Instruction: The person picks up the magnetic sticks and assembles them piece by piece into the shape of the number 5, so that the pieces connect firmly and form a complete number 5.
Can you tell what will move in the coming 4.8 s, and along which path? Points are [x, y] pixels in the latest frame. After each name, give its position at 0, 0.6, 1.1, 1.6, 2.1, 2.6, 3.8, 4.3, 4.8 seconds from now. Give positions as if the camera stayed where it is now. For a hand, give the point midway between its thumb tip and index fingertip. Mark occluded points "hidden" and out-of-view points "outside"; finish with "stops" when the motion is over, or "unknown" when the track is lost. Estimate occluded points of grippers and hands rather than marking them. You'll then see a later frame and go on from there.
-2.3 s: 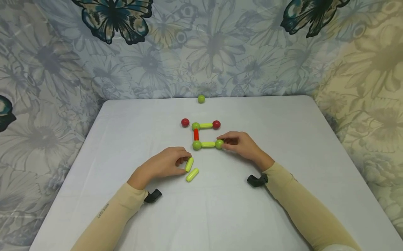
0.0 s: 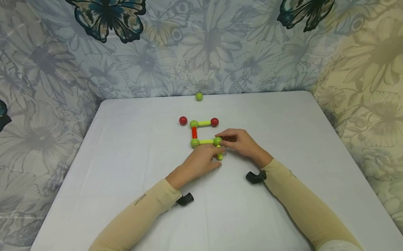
green magnetic ball: [199, 96] [199, 96] [199, 96] [199, 96] [199, 96] [199, 97] [197, 103] [196, 108] [198, 128]
left hand: [229, 158] [228, 158] [226, 151] [201, 104] [204, 99] [204, 97] [202, 102] [202, 109] [204, 129]

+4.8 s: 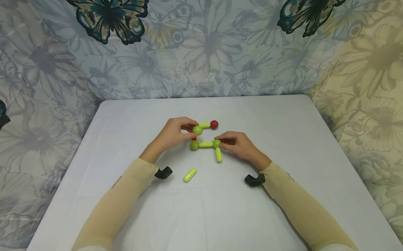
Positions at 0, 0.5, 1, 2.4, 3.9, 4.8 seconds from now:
lime green magnetic stick: [190, 175] [190, 175] [190, 175] hidden [190, 174] [203, 166]
green magnetic ball: [198, 130] [202, 144] [210, 158] [219, 166] stops
left hand: [203, 131] [207, 146] [216, 159] [226, 167] [195, 176] [208, 168]
right hand: [222, 143] [222, 143] [223, 142] [223, 142] [227, 166] [226, 167]

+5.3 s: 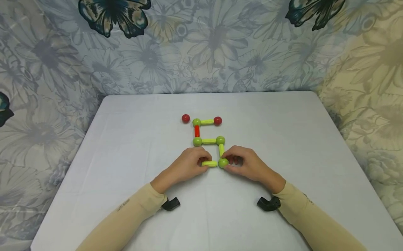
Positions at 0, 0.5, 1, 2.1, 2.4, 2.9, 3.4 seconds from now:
red magnetic ball: [186, 119] [186, 119] [186, 119] [186, 119] [185, 119] [191, 143] [194, 160]
left hand: [215, 165] [216, 165] [208, 146] [192, 118] [191, 118] [197, 143] [199, 161]

